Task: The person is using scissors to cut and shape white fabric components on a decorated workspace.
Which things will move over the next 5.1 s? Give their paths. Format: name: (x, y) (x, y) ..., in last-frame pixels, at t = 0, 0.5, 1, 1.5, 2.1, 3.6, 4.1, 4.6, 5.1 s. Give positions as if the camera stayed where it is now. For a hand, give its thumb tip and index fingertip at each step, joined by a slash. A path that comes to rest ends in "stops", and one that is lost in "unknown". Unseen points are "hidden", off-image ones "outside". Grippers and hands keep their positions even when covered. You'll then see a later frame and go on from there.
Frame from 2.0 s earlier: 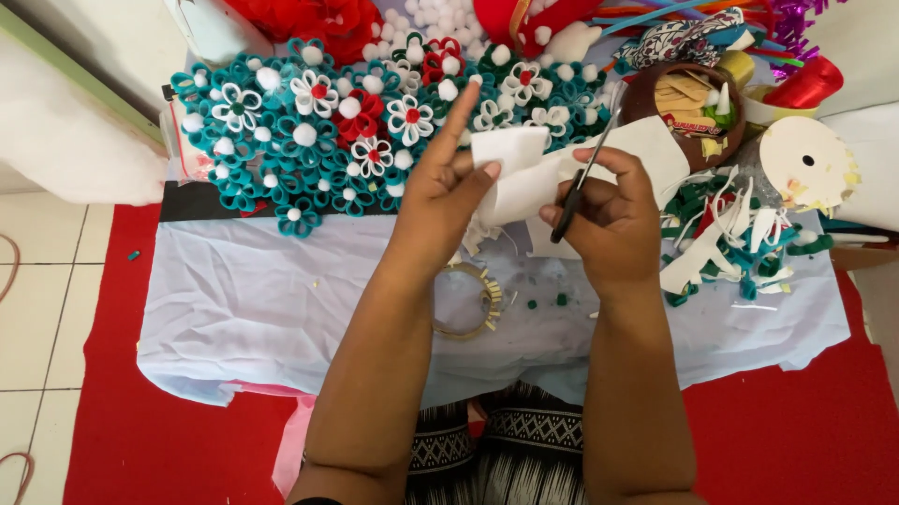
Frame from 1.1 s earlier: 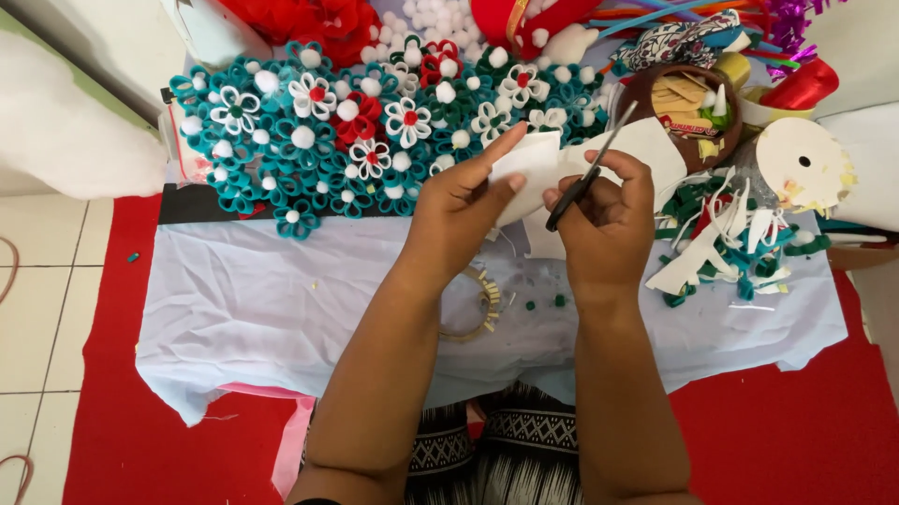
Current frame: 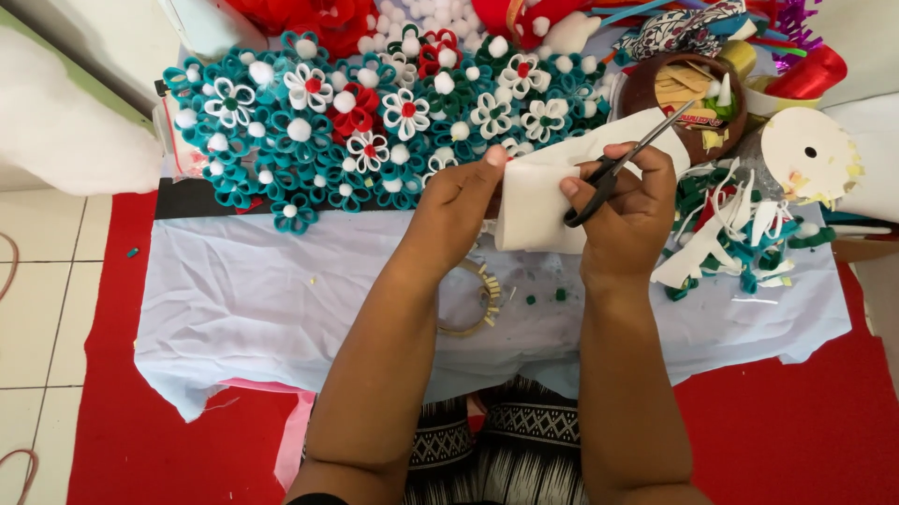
black-handled scissors: (622, 163) (643, 161) (651, 156) (601, 165) (606, 158) (622, 173) (604, 173) (610, 166) (562, 183)
small folded white fabric piece: (539, 205) (550, 191) (543, 190) (524, 189) (534, 203) (520, 187) (516, 183) (516, 183) (484, 163)
left hand: (504, 159)/(529, 189) (542, 212)/(548, 173) (544, 207)/(546, 171) (511, 164)/(521, 167) (525, 179)/(537, 178) (513, 185)/(498, 118) (519, 170)/(501, 95) (491, 167)/(527, 152) (485, 165)/(509, 139)
right hand: (565, 174)/(616, 151) (590, 165)/(642, 148) (605, 156)/(647, 136) (551, 181)/(595, 152) (562, 183)/(590, 153) (562, 180)/(616, 158) (553, 184)/(596, 165) (555, 178)/(598, 154) (518, 203)/(549, 169)

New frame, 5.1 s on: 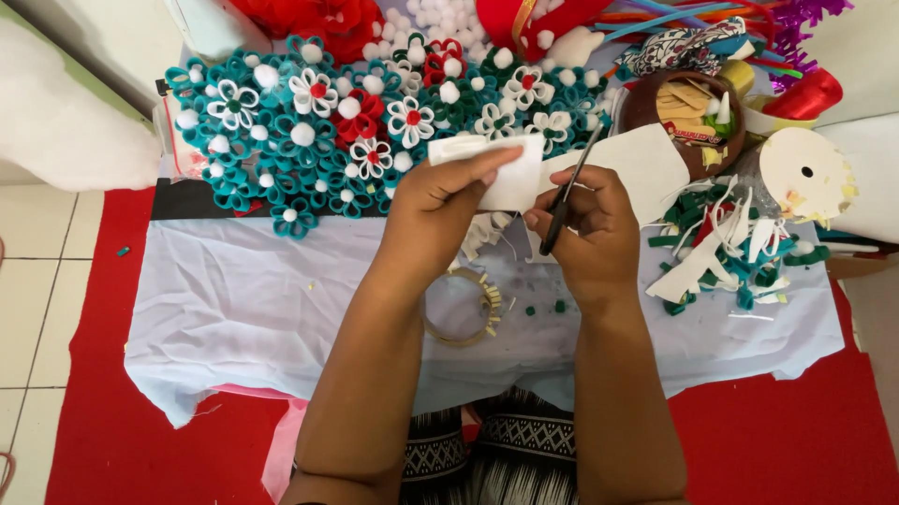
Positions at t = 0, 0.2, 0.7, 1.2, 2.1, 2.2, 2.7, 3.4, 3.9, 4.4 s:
black-handled scissors: (567, 194) (545, 213) (524, 217) (521, 215) (526, 213) (527, 213) (528, 209) (534, 204) (539, 205) (557, 212)
small folded white fabric piece: (492, 171) (446, 145) (465, 148) (467, 151) (478, 157) (479, 158) (482, 162) (491, 167) (497, 172) (464, 156)
left hand: (492, 174)/(518, 148) (476, 166)/(461, 115) (500, 171)/(476, 105) (499, 173)/(476, 106) (505, 186)/(489, 116) (504, 186)/(488, 116) (508, 191)/(495, 120) (515, 199)/(508, 127) (518, 201)/(518, 135) (483, 172)/(478, 110)
right hand: (523, 212)/(554, 179) (512, 233)/(530, 199) (493, 246)/(504, 209) (492, 246)/(501, 210) (498, 239)/(518, 205) (497, 239)/(519, 207) (497, 236)/(518, 204) (506, 227)/(536, 201) (506, 225)/(540, 202) (524, 243)/(558, 203)

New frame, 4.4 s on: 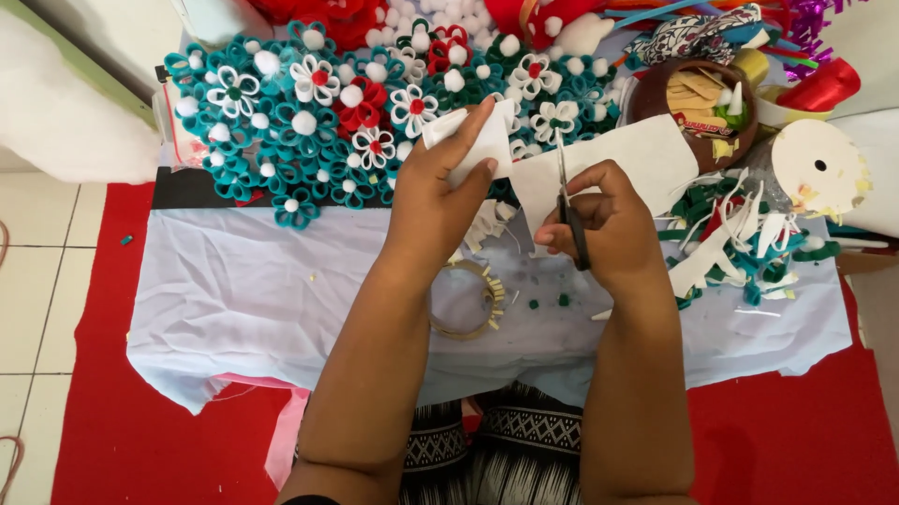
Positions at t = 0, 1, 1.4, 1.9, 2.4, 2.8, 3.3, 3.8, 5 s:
black-handled scissors: (565, 203) (547, 211) (555, 203) (557, 200) (557, 198) (558, 200) (562, 199) (544, 210) (543, 209)
small folded white fabric piece: (471, 144) (497, 161) (510, 169) (514, 166) (514, 165) (515, 166) (499, 157) (471, 136) (484, 138)
left hand: (490, 161)/(486, 97) (521, 183)/(522, 114) (533, 194)/(537, 127) (534, 194)/(540, 131) (532, 193)/(538, 130) (538, 189)/(543, 121) (513, 170)/(531, 113) (496, 156)/(487, 98) (506, 164)/(497, 96)
right hand: (531, 235)/(565, 194) (525, 232)/(544, 206) (529, 213)/(554, 194) (534, 210)/(556, 190) (538, 209)/(556, 191) (538, 210)/(558, 194) (541, 205)/(564, 193) (512, 224)/(546, 198) (513, 228)/(543, 203)

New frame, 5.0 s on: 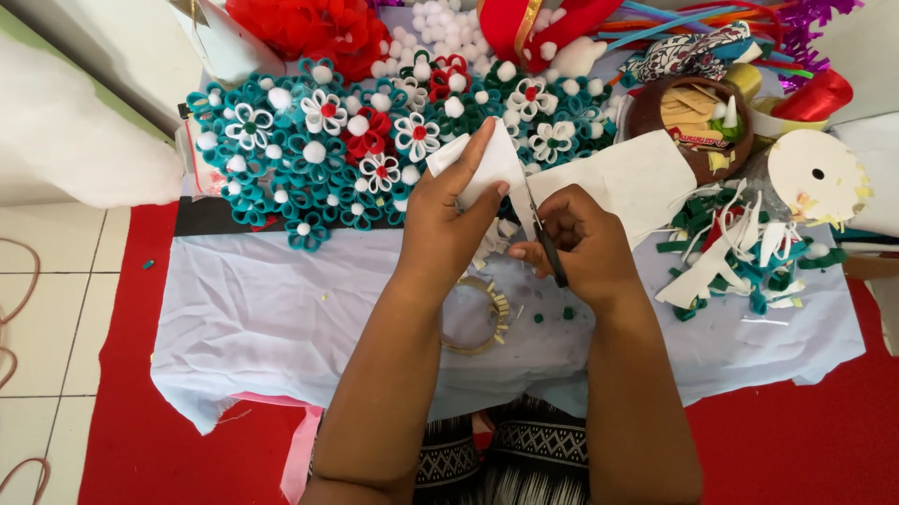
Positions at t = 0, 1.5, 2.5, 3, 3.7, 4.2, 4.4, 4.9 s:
small folded white fabric piece: (478, 164) (471, 166) (474, 174) (465, 172) (484, 180) stops
left hand: (501, 187)/(488, 125) (496, 188)/(480, 127) (489, 178)/(489, 147) (455, 168)/(491, 150) (509, 191)/(494, 131) stops

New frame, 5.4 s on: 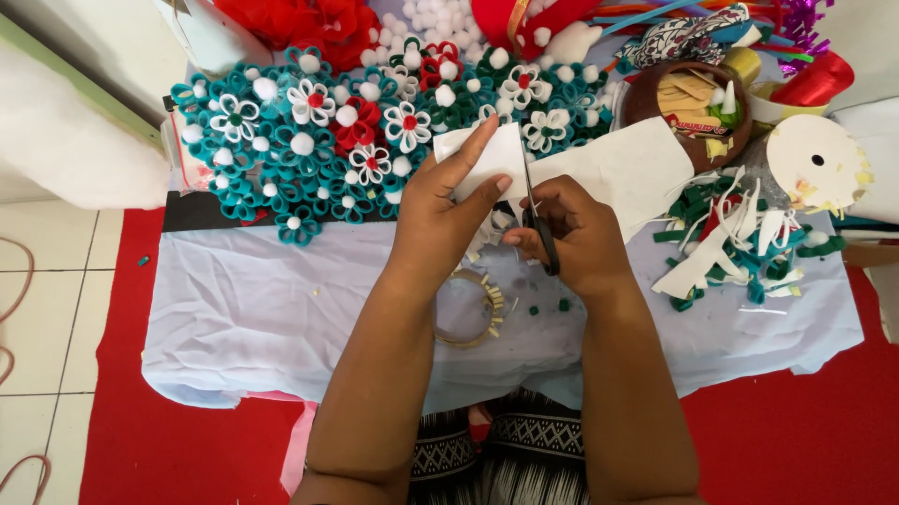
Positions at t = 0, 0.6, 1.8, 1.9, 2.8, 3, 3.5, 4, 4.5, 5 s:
small folded white fabric piece: (480, 163) (484, 166) (478, 158) (469, 153) (473, 152) (473, 151) (469, 148) (477, 152) (490, 152) (486, 151)
left hand: (506, 177)/(490, 114) (509, 180)/(496, 116) (503, 174)/(484, 109) (492, 174)/(468, 113) (499, 178)/(472, 115) (501, 178)/(473, 114) (499, 176)/(469, 110) (500, 183)/(476, 116) (514, 178)/(495, 110) (512, 178)/(493, 108)
right hand: (505, 230)/(524, 209) (506, 230)/(523, 208) (516, 218)/(538, 193) (512, 220)/(537, 192) (492, 241)/(516, 216) (495, 240)/(517, 214) (493, 238)/(516, 213) (492, 237)/(515, 211) (500, 230)/(532, 196) (498, 228)/(530, 204)

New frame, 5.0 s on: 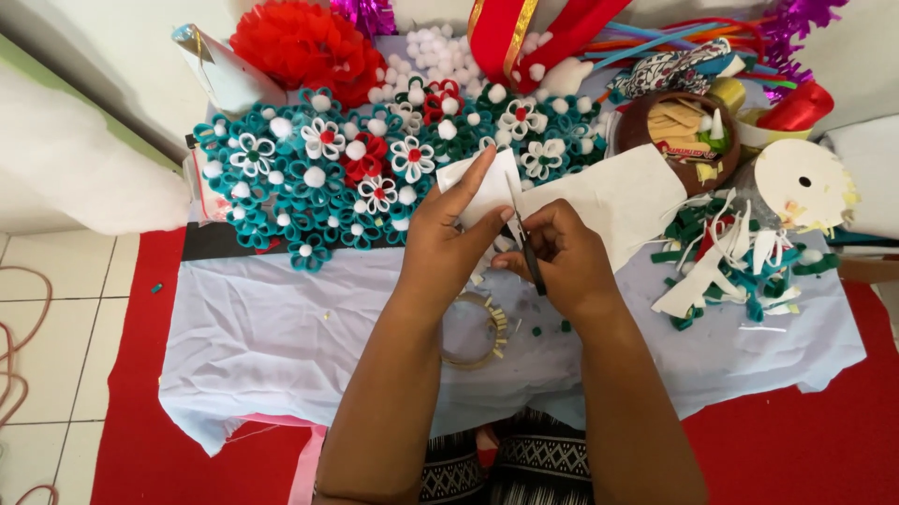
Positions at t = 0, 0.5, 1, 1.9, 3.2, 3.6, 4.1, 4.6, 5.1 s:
black-handled scissors: (521, 231) (523, 237) (533, 236) (530, 235) (591, 204) (579, 215) (579, 210) (557, 216) (558, 216)
small folded white fabric piece: (480, 187) (478, 187) (496, 203) (493, 204) (482, 203) (527, 229) stops
left hand: (507, 211)/(486, 148) (501, 208)/(480, 148) (516, 227)/(507, 164) (518, 231)/(510, 164) (496, 214)/(509, 170) (531, 244)/(544, 184) (522, 236)/(547, 189) (531, 234)/(558, 193) (522, 236)/(551, 192)
right hand: (496, 257)/(526, 233) (497, 260)/(526, 236) (507, 248)/(533, 224) (508, 245)/(534, 231) (543, 222)/(594, 167) (533, 231)/(569, 189) (536, 218)/(561, 192) (520, 225)/(539, 202) (522, 226)/(540, 202)

